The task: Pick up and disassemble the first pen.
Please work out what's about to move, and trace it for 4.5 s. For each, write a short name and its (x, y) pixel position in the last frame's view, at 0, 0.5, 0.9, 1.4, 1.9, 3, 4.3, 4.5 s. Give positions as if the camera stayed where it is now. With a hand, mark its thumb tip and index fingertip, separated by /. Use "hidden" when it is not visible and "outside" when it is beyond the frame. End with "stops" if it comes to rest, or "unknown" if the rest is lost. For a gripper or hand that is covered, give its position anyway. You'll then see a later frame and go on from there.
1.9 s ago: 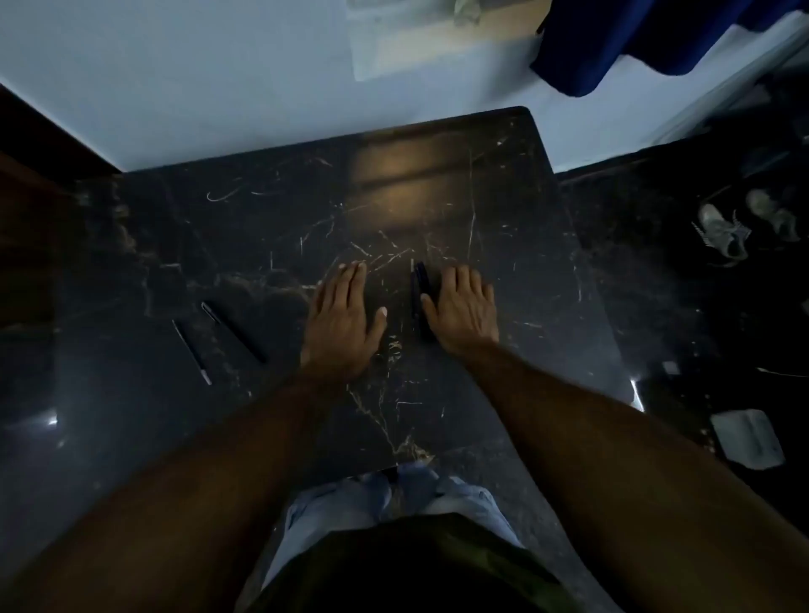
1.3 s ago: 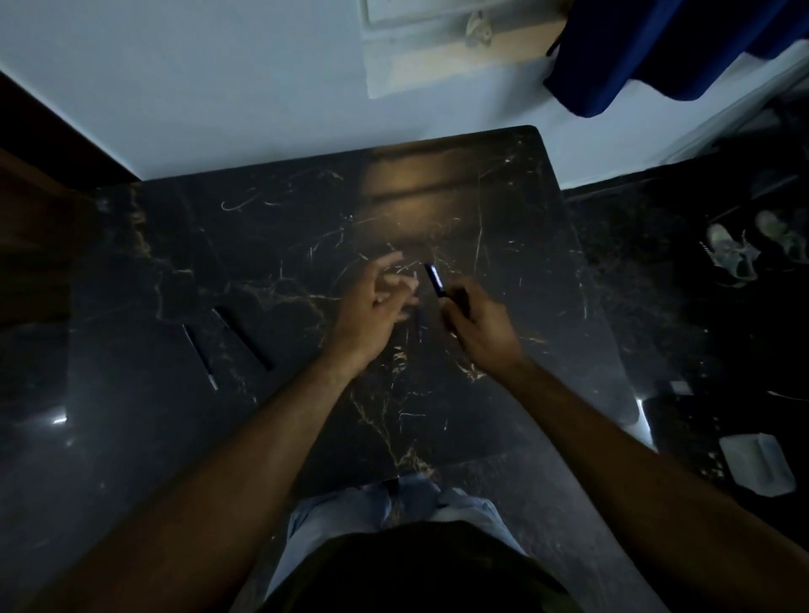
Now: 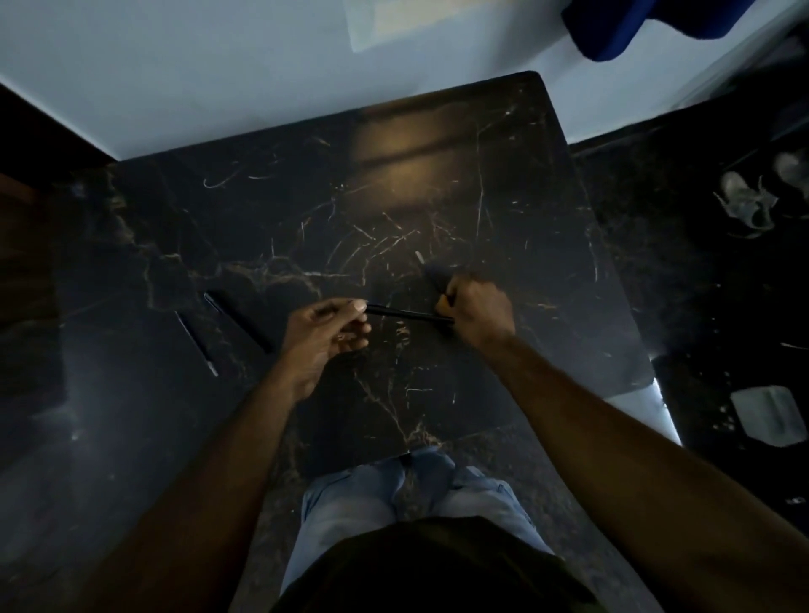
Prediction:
black pen barrel: (415, 316) (381, 329) (389, 323) (447, 284) (506, 231) (532, 298) (516, 308) (518, 319)
black pen cap: (369, 308) (334, 324) (341, 320) (392, 293) (438, 243) (412, 282) (408, 275) (408, 275)
blue-tipped pen grip section: hidden hidden hidden hidden hidden (475, 314) (444, 328) (442, 336)
blue ink cartridge: (429, 269) (380, 283) stops
left hand: (363, 305)/(365, 307) (325, 322)/(332, 323) (333, 318)/(339, 319) (384, 294)/(389, 295) (420, 245)/(423, 239) (414, 280)/(409, 278) (455, 330)/(446, 317) (454, 337)/(442, 326)
right hand: (444, 300)/(451, 302) (396, 302)/(407, 304) (394, 301)/(409, 303) (414, 294)/(407, 289) (464, 229)/(460, 243) (494, 303)/(492, 303) (479, 308)/(474, 326) (479, 316)/(478, 337)

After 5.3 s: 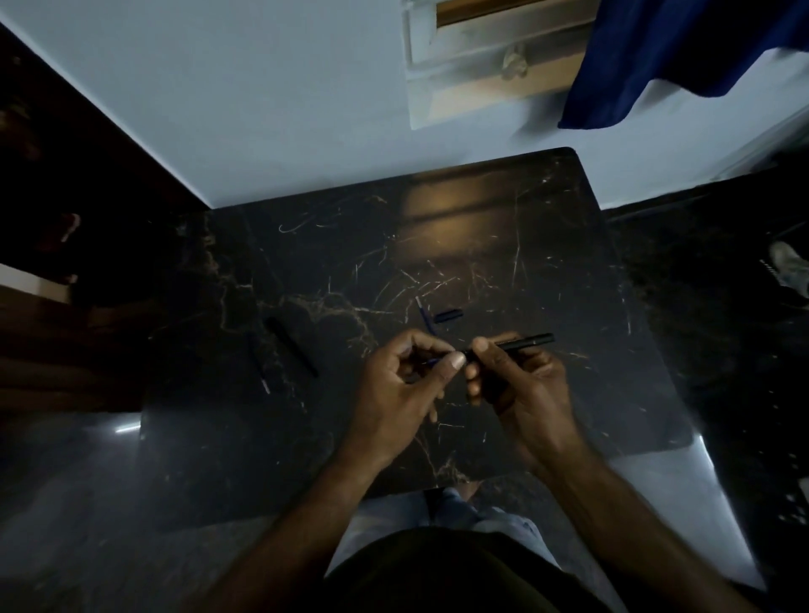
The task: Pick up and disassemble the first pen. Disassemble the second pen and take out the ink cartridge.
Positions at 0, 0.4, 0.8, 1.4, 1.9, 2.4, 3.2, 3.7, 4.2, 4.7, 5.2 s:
black pen barrel: (513, 345) (458, 343) (416, 349) (412, 355) (463, 332) (503, 338) (580, 330) (597, 352) (586, 345) (594, 349) (589, 343)
blue-tipped pen grip section: (437, 360) (380, 356) (339, 358) (329, 353) (376, 328) (400, 332) (443, 340) (433, 305) (422, 304) (447, 313) (457, 333)
thin ink cartridge: hidden hidden hidden hidden hidden (441, 334) (514, 323) (534, 344) (521, 340) stops
left hand: (458, 353)/(450, 358) (393, 346)/(393, 345) (357, 352)/(363, 346) (349, 349)/(356, 345) (394, 319)/(400, 320) (418, 330)/(419, 342) (445, 350)/(444, 341) (435, 307)/(431, 304) (433, 300)/(428, 300) (453, 319)/(453, 310) (460, 341)/(451, 333)
right hand: (478, 347)/(471, 355) (423, 345)/(416, 347) (381, 351)/(373, 352) (375, 354)/(372, 348) (426, 329)/(419, 326) (469, 332)/(461, 335) (546, 322)/(543, 326) (566, 345)/(562, 347) (554, 339)/(551, 344) stops

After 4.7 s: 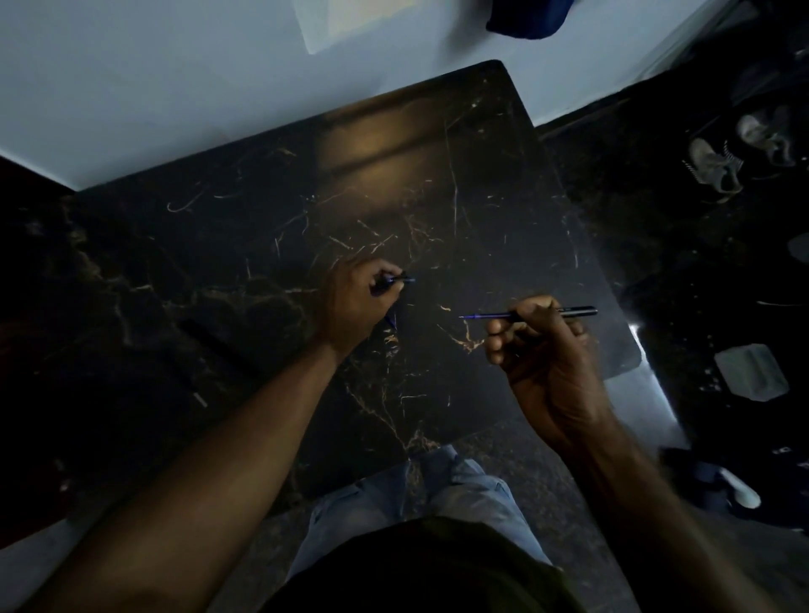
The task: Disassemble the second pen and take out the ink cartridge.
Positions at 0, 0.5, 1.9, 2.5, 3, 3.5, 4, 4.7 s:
blue-tipped pen grip section: (391, 281) (405, 299) (400, 296) (395, 297) (399, 297) (397, 298) stops
left hand: (397, 286)/(396, 276) (410, 307)/(398, 300) (407, 299)/(391, 294) (404, 298)/(385, 291) (408, 299)/(385, 290) (404, 299)/(389, 294) (403, 296)/(382, 289) (397, 299)/(384, 297)

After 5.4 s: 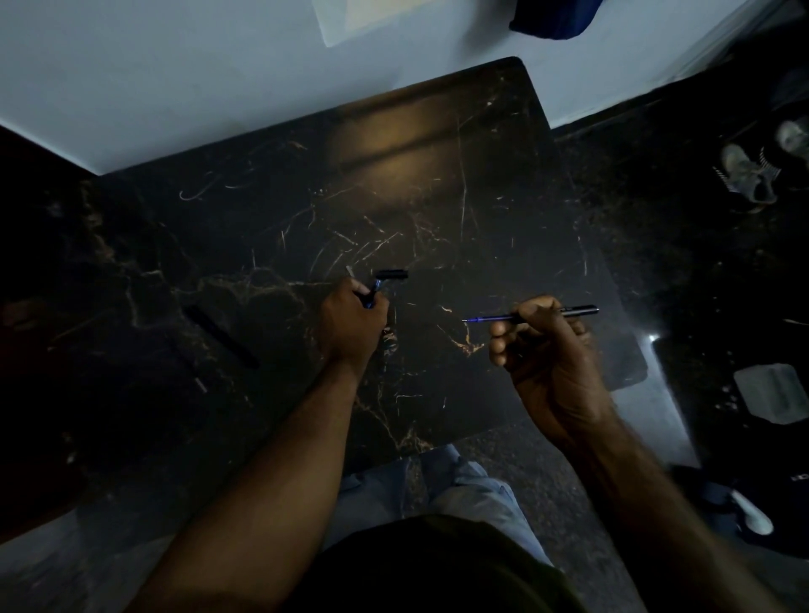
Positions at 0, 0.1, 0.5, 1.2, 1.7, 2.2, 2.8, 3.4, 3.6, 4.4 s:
black pen barrel: (556, 312) (555, 313) (555, 313) (556, 290) (573, 294) (555, 305) (552, 297) (565, 301) (573, 304) (576, 307)
thin ink cartridge: (487, 319) (487, 320) (487, 320) (472, 293) (408, 294) (427, 326) (410, 327) (406, 338) stops
blue ink cartridge: (360, 276) (360, 276) (360, 276) (360, 276) (360, 276) (360, 276) (360, 276) (360, 276) (372, 307) (383, 275)
left hand: (377, 293)/(368, 294) (376, 293)/(366, 293) (375, 288)/(363, 288) (478, 308)/(482, 289) (357, 307)/(360, 300) (410, 343)/(403, 343) (406, 350)/(385, 363) (350, 277)/(346, 290) (356, 271)/(348, 290) (358, 260)/(356, 256)
right hand: (520, 310)/(519, 317) (519, 312)/(519, 320) (520, 311)/(517, 319) (512, 284)/(507, 292) (532, 281)/(525, 290) (517, 296)/(514, 306) (514, 290)/(511, 300) (525, 297)/(525, 306) (535, 299)/(533, 309) (533, 302)/(528, 312)

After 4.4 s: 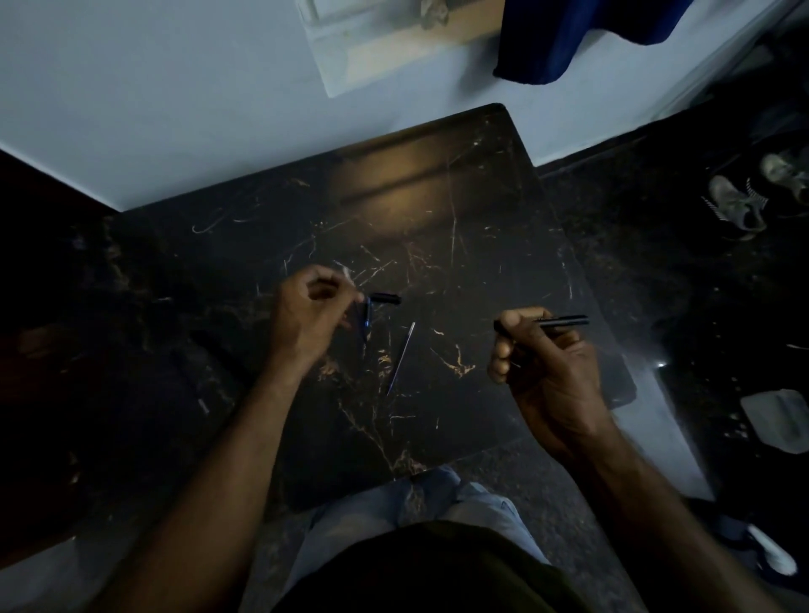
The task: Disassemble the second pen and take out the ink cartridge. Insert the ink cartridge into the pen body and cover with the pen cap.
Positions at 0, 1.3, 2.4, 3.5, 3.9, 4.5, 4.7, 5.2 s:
black pen barrel: (544, 324) (499, 289) (500, 323) (456, 334) (433, 373) (332, 446) (314, 469) (244, 528)
blue-tipped pen grip section: (367, 315) hidden (359, 304) (239, 309) (234, 375) (124, 434) (115, 454) (72, 488)
blue ink cartridge: (355, 291) (408, 319) (406, 331) (206, 383) (56, 510) hidden hidden hidden
left hand: (352, 285)/(350, 281) (402, 319)/(404, 309) (366, 308)/(354, 309) (243, 320)/(242, 306) (218, 398)/(242, 372) (125, 442)/(161, 413) (115, 457)/(148, 428) (102, 497)/(135, 475)
right hand: (505, 320)/(502, 329) (464, 294)/(444, 296) (474, 319)/(461, 326) (411, 322)/(396, 324) (372, 352)/(355, 358) (258, 432)/(269, 418) (229, 464)/(257, 424) (149, 542)/(184, 460)

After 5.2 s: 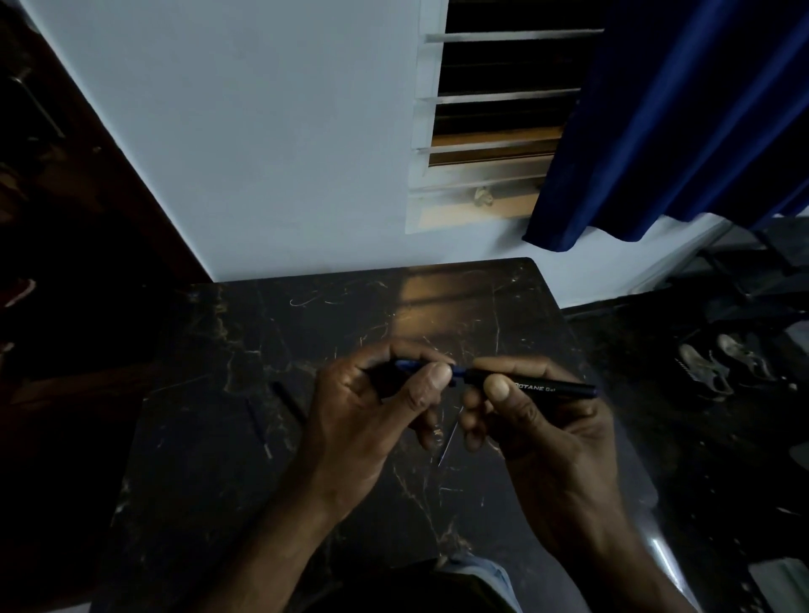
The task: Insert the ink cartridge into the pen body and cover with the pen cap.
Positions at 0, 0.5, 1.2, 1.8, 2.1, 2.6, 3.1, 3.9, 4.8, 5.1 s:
black pen barrel: (533, 384) (540, 376) (507, 374) (518, 349) (514, 344) (534, 328) (537, 334) (537, 337) (568, 360) (608, 373)
blue-tipped pen grip section: (423, 368) (443, 376) (433, 365) (448, 343) (444, 342) (477, 330) (483, 332) (489, 339) (519, 351) (554, 360)
left hand: (438, 375)/(446, 372) (461, 380)/(465, 364) (451, 370)/(453, 360) (469, 341)/(470, 342) (466, 340)/(467, 335) (470, 328)/(472, 323) (468, 332)/(473, 327) (476, 339)/(482, 332) (451, 372)/(455, 361) (446, 380)/(447, 368)
right hand: (492, 381)/(474, 367) (502, 371)/(497, 389) (526, 368)/(517, 386) (545, 339)/(532, 378) (532, 339)/(526, 349) (560, 334)/(549, 319) (574, 327)/(551, 337) (574, 323)/(559, 357) (592, 366)/(576, 359) (626, 381)/(616, 368)

